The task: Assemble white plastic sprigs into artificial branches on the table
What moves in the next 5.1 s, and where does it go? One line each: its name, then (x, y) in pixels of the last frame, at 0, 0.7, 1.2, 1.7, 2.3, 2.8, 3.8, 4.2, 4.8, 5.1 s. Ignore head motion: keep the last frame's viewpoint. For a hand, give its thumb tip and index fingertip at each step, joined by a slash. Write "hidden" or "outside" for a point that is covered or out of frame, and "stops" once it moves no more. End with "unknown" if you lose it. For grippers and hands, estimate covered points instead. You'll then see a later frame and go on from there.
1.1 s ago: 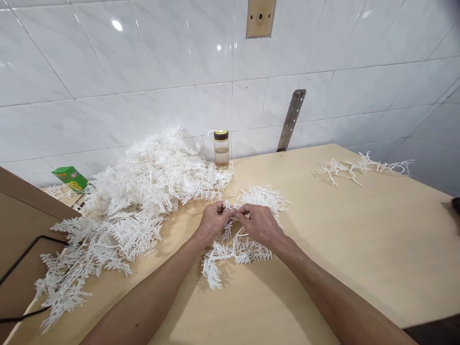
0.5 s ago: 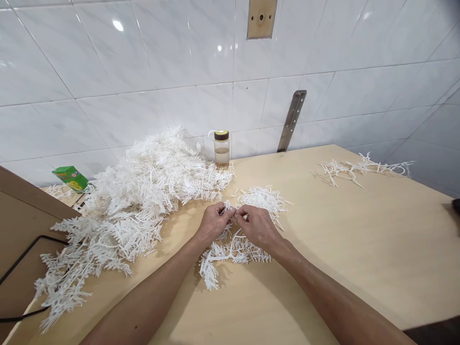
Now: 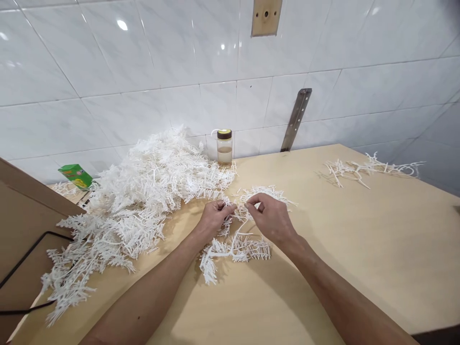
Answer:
white plastic branch with sprigs: (231, 246) (229, 245) (229, 245) (235, 247) (239, 249) (241, 245) (240, 247) (238, 247) stops
left hand: (240, 205)/(229, 215) (241, 207)/(229, 215) (241, 206)/(233, 213) (242, 210)/(240, 219) (235, 220)/(243, 208) (235, 201)/(238, 203) (240, 210)/(233, 213) (243, 213)/(236, 216) stops
right hand: (248, 205)/(247, 207) (240, 215)/(237, 216) (243, 213)/(242, 217) (262, 193)/(264, 197) (241, 204)/(247, 220) (247, 203)/(247, 210) (246, 207)/(246, 212) (246, 210)/(245, 213) stops

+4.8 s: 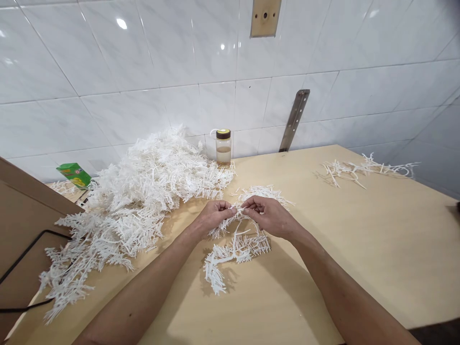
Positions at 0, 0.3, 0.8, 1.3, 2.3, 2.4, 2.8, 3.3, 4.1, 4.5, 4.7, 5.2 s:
right hand: (246, 210)/(244, 212) (245, 211)/(245, 215) (247, 212)/(245, 216) (258, 199)/(258, 199) (243, 209)/(241, 212) (246, 207)/(244, 211) (247, 203)/(245, 204) (243, 212)/(240, 214) (259, 198)/(256, 200) (239, 210)/(237, 215) (242, 211)/(240, 216) (250, 207)/(248, 212)

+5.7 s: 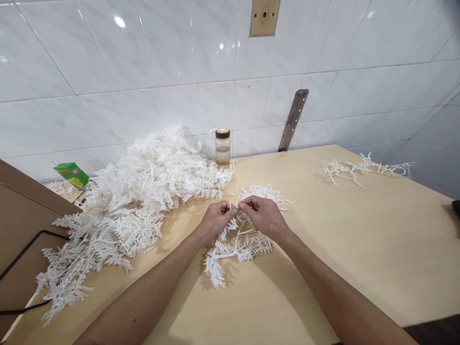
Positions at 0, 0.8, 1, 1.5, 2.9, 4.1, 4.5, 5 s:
white plastic branch with sprigs: (234, 243) (233, 242) (233, 242) (233, 244) (233, 236) (232, 233) stops
left hand: (242, 209)/(235, 215) (238, 203)/(231, 211) (237, 203)/(232, 210) (236, 204)/(233, 211) (231, 197)/(227, 204) (240, 211)/(230, 217) (242, 210)/(232, 217) (238, 208)/(228, 216)
right hand: (241, 205)/(240, 208) (236, 211)/(235, 212) (237, 210)/(235, 213) (250, 205)/(248, 208) (239, 205)/(240, 209) (239, 209)/(241, 213) (242, 210)/(239, 214) (260, 198)/(257, 201)

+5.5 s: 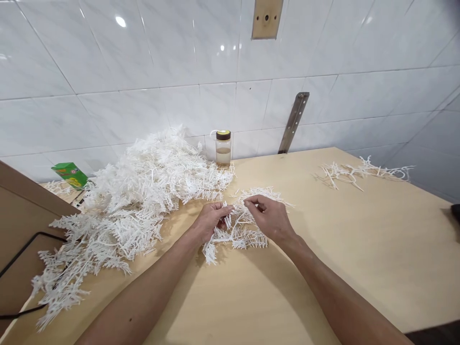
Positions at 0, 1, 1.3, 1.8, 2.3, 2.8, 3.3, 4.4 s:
right hand: (249, 203)/(245, 206) (248, 209)/(247, 214) (260, 196)/(262, 199) (238, 212)/(237, 215) (238, 213)/(240, 219) (238, 214)/(236, 218) (238, 214)/(237, 217) (260, 197)/(259, 201)

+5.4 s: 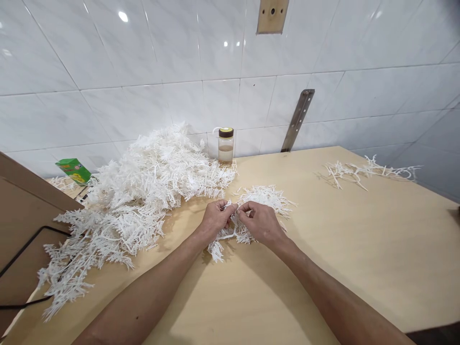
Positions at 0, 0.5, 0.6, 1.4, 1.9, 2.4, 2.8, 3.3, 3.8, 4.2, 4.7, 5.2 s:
right hand: (241, 212)/(240, 216) (243, 210)/(244, 214) (242, 212)/(241, 217) (270, 193)/(270, 190) (239, 213)/(238, 219) (242, 218)/(240, 223) (242, 214)/(245, 213) (235, 217)/(238, 222) (238, 218)/(240, 222) (239, 218)/(240, 225) (240, 216)/(241, 224) (242, 217)/(241, 221)

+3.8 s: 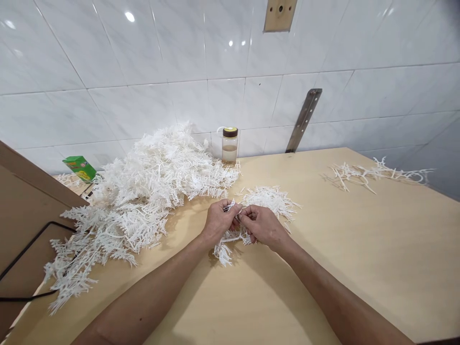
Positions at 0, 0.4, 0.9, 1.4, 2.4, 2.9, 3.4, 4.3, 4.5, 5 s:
white plastic branch with sprigs: (235, 236) (235, 235) (235, 234) (235, 236) (243, 231) (237, 237) (238, 238) (249, 233) stops
left hand: (243, 205)/(238, 212) (243, 205)/(237, 212) (244, 207)/(236, 215) (240, 206)/(233, 213) (248, 208)/(241, 217) (245, 205)/(238, 214) (244, 206)/(239, 213) (255, 215)/(246, 211) (248, 206)/(238, 197) (243, 200)/(239, 212)
right hand: (241, 219)/(243, 222) (242, 219)/(243, 226) (243, 216)/(245, 224) (246, 218)/(245, 221) (266, 193)/(268, 197) (243, 214)/(244, 218) (248, 215)/(248, 222) (259, 197)/(261, 210) (262, 194)/(262, 206) (254, 198)/(256, 209)

